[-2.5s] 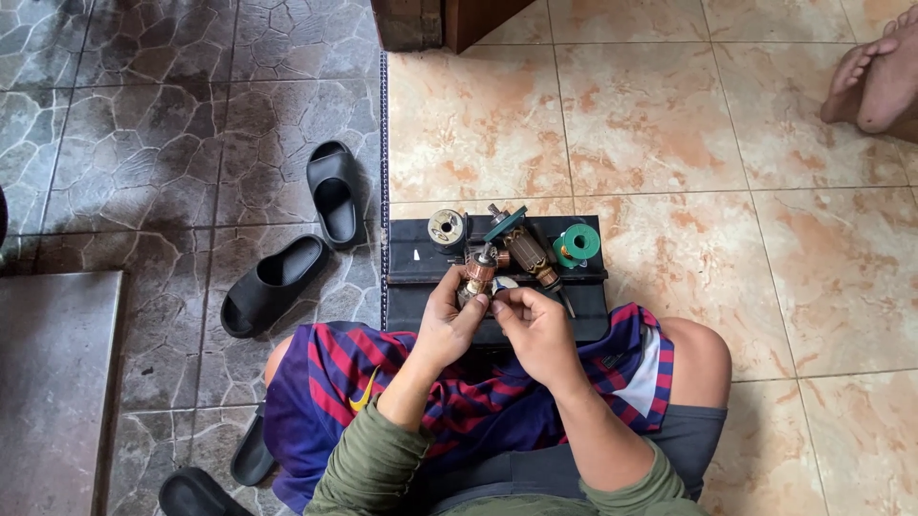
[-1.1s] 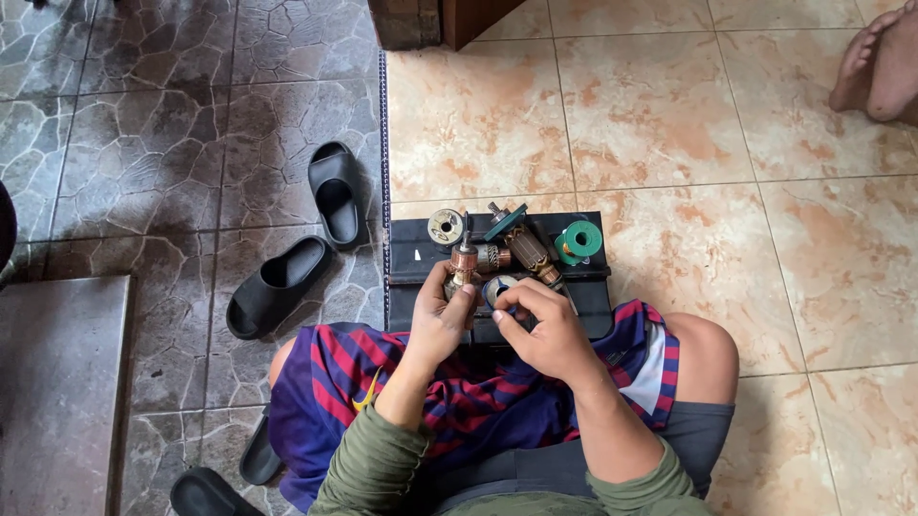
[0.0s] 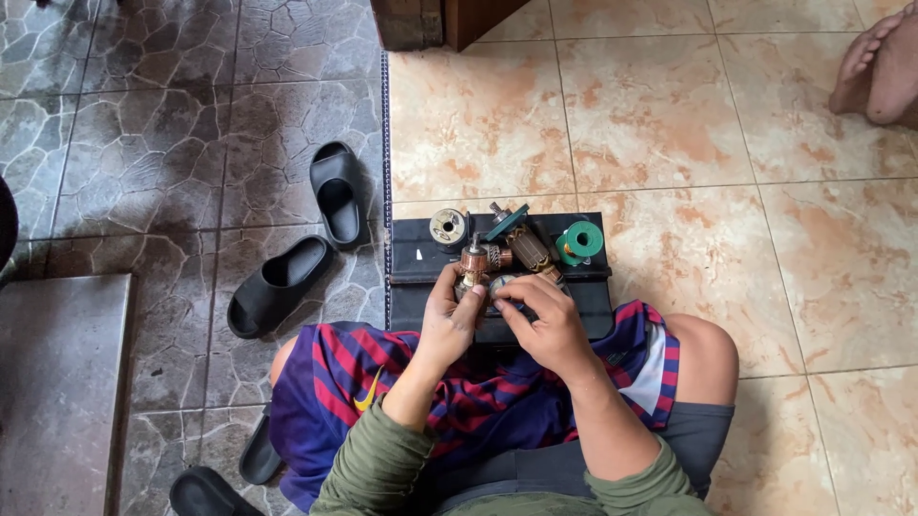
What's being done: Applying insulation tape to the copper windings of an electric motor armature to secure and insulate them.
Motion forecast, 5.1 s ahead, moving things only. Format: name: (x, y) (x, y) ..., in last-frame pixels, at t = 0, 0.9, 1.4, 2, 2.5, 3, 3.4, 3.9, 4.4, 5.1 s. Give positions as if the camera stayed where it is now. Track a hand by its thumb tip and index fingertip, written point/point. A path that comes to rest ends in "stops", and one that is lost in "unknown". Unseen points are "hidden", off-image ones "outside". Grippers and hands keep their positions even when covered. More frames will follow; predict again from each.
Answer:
motor armature with copper commutator and bare shaft: (470, 284) (472, 283) (474, 284) (468, 280) (472, 281) (479, 282) (483, 291) (492, 300) (467, 284) (478, 290)
left hand: (478, 285)/(484, 273) (479, 286)/(485, 275) (484, 288)/(486, 275) (483, 285)/(474, 269) (491, 289)/(477, 272) (496, 294)/(483, 273) (501, 303)/(498, 286) (509, 314)/(507, 298) (477, 291)/(479, 277) (490, 293)/(489, 278)
right hand: (498, 299)/(492, 295) (508, 292)/(491, 294) (499, 299)/(502, 295) (495, 309)/(508, 294) (490, 310)/(484, 310) (496, 308)/(490, 309) (507, 308)/(508, 313) (517, 307)/(522, 306) (510, 303)/(514, 295) (512, 297)/(508, 297)

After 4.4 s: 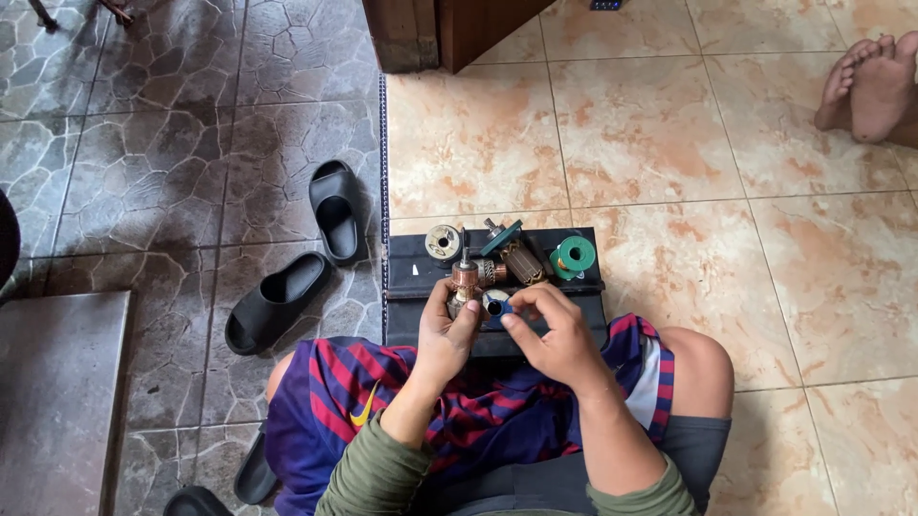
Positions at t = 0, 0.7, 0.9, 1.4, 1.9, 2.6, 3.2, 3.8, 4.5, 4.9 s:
motor armature with copper commutator and bare shaft: (463, 297) (474, 302) (472, 301) (466, 297) (465, 298) (468, 298) (475, 298) (487, 303) (477, 297) (468, 292)
left hand: (473, 303)/(475, 290) (487, 305)/(485, 291) (484, 305)/(485, 288) (483, 305)/(479, 286) (478, 300)/(474, 286) (485, 305)/(478, 290) (495, 306)/(490, 287) (477, 305)/(497, 293) (475, 301)/(482, 278) (466, 289)/(468, 272)
right hand: (506, 315)/(509, 307) (508, 309)/(504, 309) (497, 313)/(497, 310) (500, 315)/(497, 322) (491, 315)/(492, 313) (507, 313)/(502, 315) (495, 313)/(490, 308) (497, 307)/(499, 311) (499, 304)/(498, 306) (490, 313)/(487, 311)

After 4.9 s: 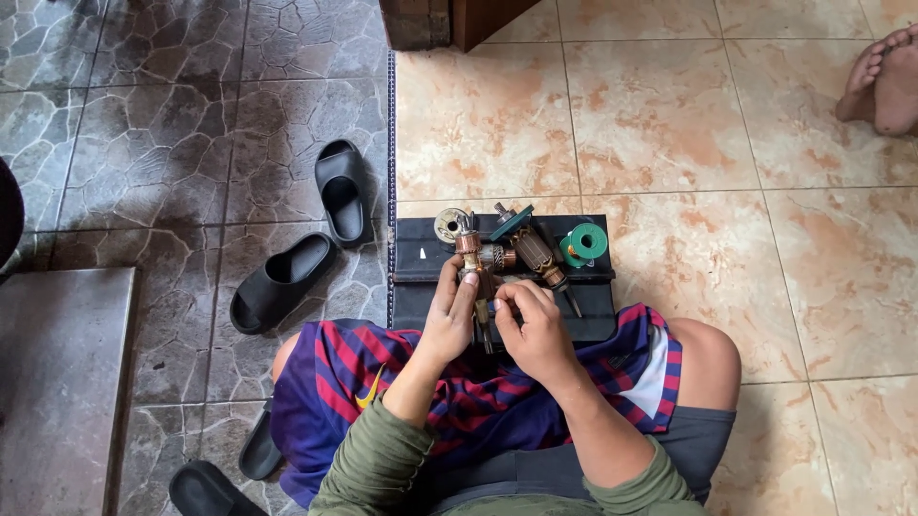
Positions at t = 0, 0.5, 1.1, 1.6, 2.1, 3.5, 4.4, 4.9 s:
motor armature with copper commutator and bare shaft: (475, 278) (473, 275) (486, 282) (474, 277) (464, 271) (474, 274) (455, 263) (447, 260)
left hand: (474, 274)/(475, 257) (474, 274)/(473, 250) (495, 307)/(493, 262) (480, 294)/(478, 253) (473, 287)/(466, 250) (478, 289)/(477, 255) (463, 279)/(454, 246) (456, 274)/(445, 241)
right hand: (497, 300)/(494, 298) (490, 305)/(489, 304) (493, 295)/(497, 299) (496, 301)/(496, 280) (526, 288)/(522, 288) (530, 282)/(527, 269) (499, 283)/(488, 287) (561, 254)/(554, 251)

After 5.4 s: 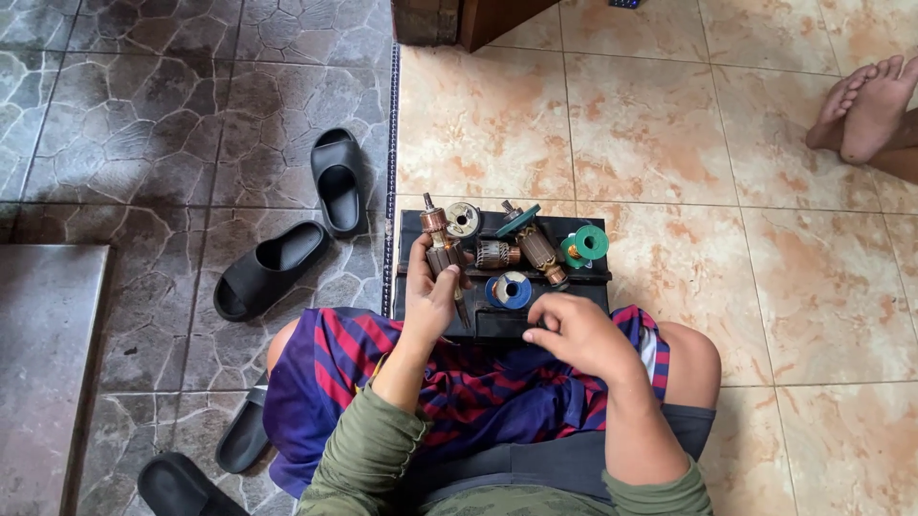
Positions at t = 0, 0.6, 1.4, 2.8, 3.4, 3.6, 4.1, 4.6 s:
motor armature with copper commutator and bare shaft: (443, 254) (449, 257) (482, 277) (485, 285) (473, 286) (473, 283) (476, 277) (483, 278)
left hand: (452, 267)/(443, 233) (456, 270)/(451, 238) (485, 295)/(484, 254) (481, 283)/(492, 268) (478, 280)/(491, 269) (474, 277)/(486, 265) (466, 261)/(478, 255) (469, 264)/(483, 256)
right hand: (536, 339)/(535, 324) (516, 253)/(521, 252) (524, 300)/(522, 270) (507, 278)/(509, 287) (500, 287)/(500, 291) (490, 296)/(488, 296) (501, 309)/(493, 305) (498, 310)/(492, 305)

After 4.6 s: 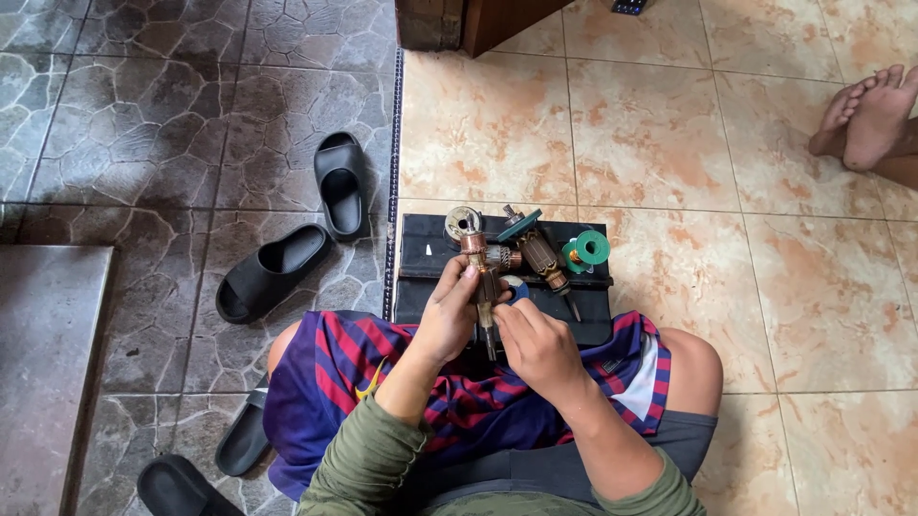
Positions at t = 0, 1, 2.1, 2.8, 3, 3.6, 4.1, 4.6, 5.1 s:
left hand: (468, 265)/(482, 257) (495, 291)/(504, 269) (474, 275)/(486, 268) (479, 269)/(489, 263) (487, 277)/(496, 267) (494, 283)/(507, 271) (479, 286)/(492, 275) (480, 287)/(493, 274) (470, 277)/(482, 269)
right hand: (497, 311)/(491, 306) (505, 284)/(505, 286) (495, 303)/(492, 301) (495, 316)/(490, 311) (501, 303)/(494, 299) (507, 278)/(507, 275) (501, 289)/(501, 290) (488, 300)/(489, 296) (493, 307)/(490, 305)

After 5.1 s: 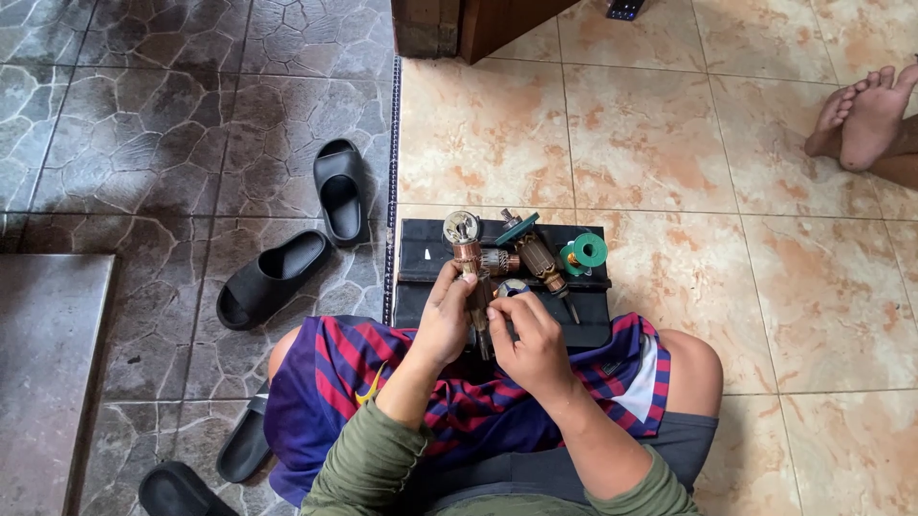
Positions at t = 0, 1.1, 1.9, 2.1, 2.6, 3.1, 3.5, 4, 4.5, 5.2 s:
motor armature with copper commutator and bare shaft: (473, 285) (485, 284) (479, 287) (473, 287) (469, 285) (470, 277) (469, 272) (464, 275) (459, 270) (451, 270)
left hand: (469, 278)/(481, 270) (487, 279)/(494, 268) (482, 282)/(494, 275) (476, 283)/(485, 275) (473, 272)/(482, 261) (472, 274)/(471, 258) (471, 284)/(467, 252) (487, 289)/(468, 254) (480, 284)/(467, 251) (471, 289)/(465, 253)
right hand: (492, 308)/(489, 306) (500, 294)/(496, 292) (501, 283)/(501, 281) (492, 292)/(490, 291) (486, 304)/(484, 298) (488, 302)/(488, 298) (489, 304)/(487, 298) (494, 297)/(487, 291) (528, 288)/(523, 284) (528, 263)/(524, 261)

